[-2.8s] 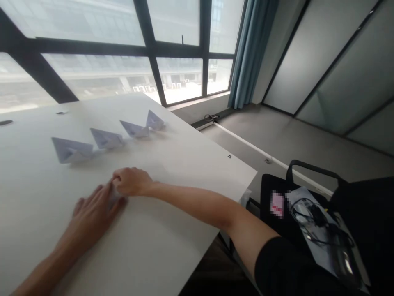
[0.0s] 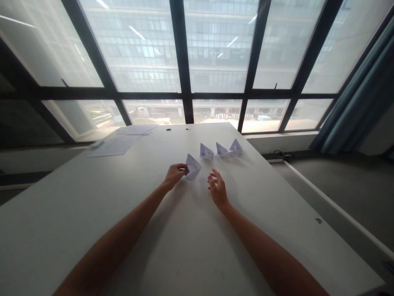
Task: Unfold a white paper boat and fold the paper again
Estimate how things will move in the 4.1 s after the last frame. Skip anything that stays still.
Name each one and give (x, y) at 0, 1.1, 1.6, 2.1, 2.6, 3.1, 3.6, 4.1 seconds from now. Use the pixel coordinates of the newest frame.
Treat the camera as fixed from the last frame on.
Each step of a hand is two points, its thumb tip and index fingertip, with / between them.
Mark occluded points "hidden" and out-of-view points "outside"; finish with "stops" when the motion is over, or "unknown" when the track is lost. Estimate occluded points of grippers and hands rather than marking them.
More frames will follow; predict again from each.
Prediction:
white paper boat: (193, 169) (194, 192) (197, 186) (201, 184) (194, 177) (190, 177) (186, 188) (186, 189)
left hand: (188, 171)/(189, 168) (179, 179)/(179, 181) (188, 181)/(189, 176) (196, 191)/(193, 181) (182, 183)/(186, 185) (180, 179)/(183, 183) (182, 183)/(185, 180) (183, 179)/(185, 180)
right hand: (209, 177)/(209, 171) (203, 181)/(200, 186) (208, 177)/(210, 186) (213, 175)/(213, 184) (206, 170)/(206, 175) (192, 184)/(192, 182) (196, 179)/(199, 186) (199, 179)/(198, 182)

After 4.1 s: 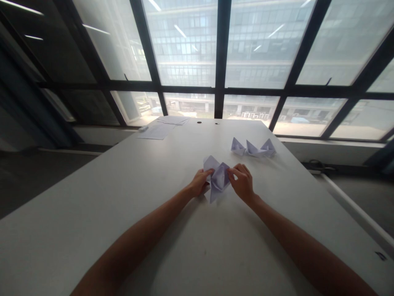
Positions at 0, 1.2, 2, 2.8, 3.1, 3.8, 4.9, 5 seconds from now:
white paper boat: (217, 178) (226, 176) (220, 193) (219, 191) (215, 196) (212, 200) (216, 194) (216, 195)
left hand: (215, 169)/(215, 170) (208, 163)/(208, 168) (225, 198)/(229, 184) (211, 185)/(212, 173) (213, 182)/(211, 171) (214, 182)/(211, 170) (213, 198)/(212, 179) (212, 196)/(210, 176)
right hand: (230, 172)/(229, 174) (253, 163)/(251, 166) (240, 175)/(242, 171) (216, 186)/(218, 176) (216, 188)/(216, 175) (220, 226)/(216, 206) (217, 185)/(217, 174) (217, 185)/(216, 174)

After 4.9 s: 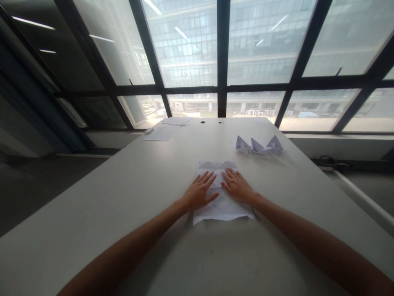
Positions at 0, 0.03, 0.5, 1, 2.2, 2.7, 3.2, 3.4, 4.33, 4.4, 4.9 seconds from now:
left hand: (218, 197)/(217, 179) (217, 195)/(215, 176) (214, 196)/(212, 178) (205, 183)/(205, 184) (218, 197)/(216, 180) (218, 195)/(219, 180) (219, 194)/(218, 179) (219, 196)/(217, 180) (218, 196)/(216, 180) (218, 196)/(216, 180) (218, 199)/(221, 184)
right hand: (222, 184)/(222, 173) (222, 184)/(221, 173) (222, 194)/(220, 179) (225, 183)/(227, 186) (227, 184)/(222, 169) (217, 192)/(216, 178) (219, 190)/(218, 177) (221, 188)/(221, 175) (219, 191)/(217, 179) (219, 191)/(219, 178) (222, 188)/(221, 176)

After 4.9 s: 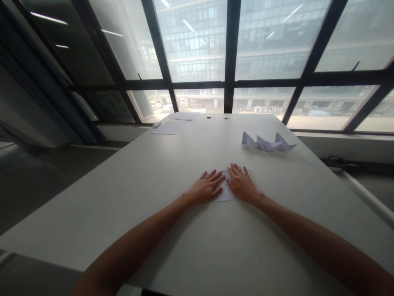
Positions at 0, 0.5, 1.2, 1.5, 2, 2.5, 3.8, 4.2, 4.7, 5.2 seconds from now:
left hand: (223, 190)/(226, 177) (224, 192)/(224, 174) (221, 190)/(220, 173) (223, 192)/(224, 173) (223, 191)/(218, 172) (222, 191)/(219, 172) unknown
right hand: (227, 180)/(227, 169) (224, 186)/(221, 172) (236, 172)/(232, 163) (223, 185)/(220, 172) (230, 179)/(231, 168) (231, 178)/(229, 167) (225, 184)/(222, 171) (227, 181)/(228, 169) (229, 179)/(226, 167) (224, 185)/(223, 172)

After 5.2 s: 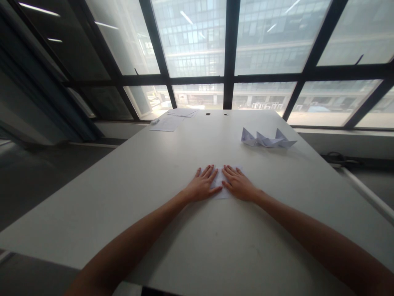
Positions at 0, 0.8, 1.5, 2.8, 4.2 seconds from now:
white paper boat: (221, 183) (221, 183) (224, 183) (229, 175) (222, 182)
right hand: (223, 182)/(221, 169) (222, 184)/(217, 171) (232, 174)/(234, 164) (242, 155)/(235, 160) (224, 179)/(221, 166)

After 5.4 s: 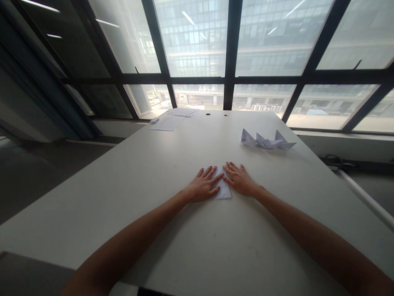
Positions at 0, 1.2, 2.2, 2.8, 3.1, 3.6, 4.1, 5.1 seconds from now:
right hand: (224, 177)/(223, 167) (225, 181)/(220, 170) (225, 179)/(224, 167) (223, 183)/(218, 170) (223, 181)/(221, 168) (224, 198)/(217, 174) (222, 191)/(216, 173) (225, 201)/(218, 173)

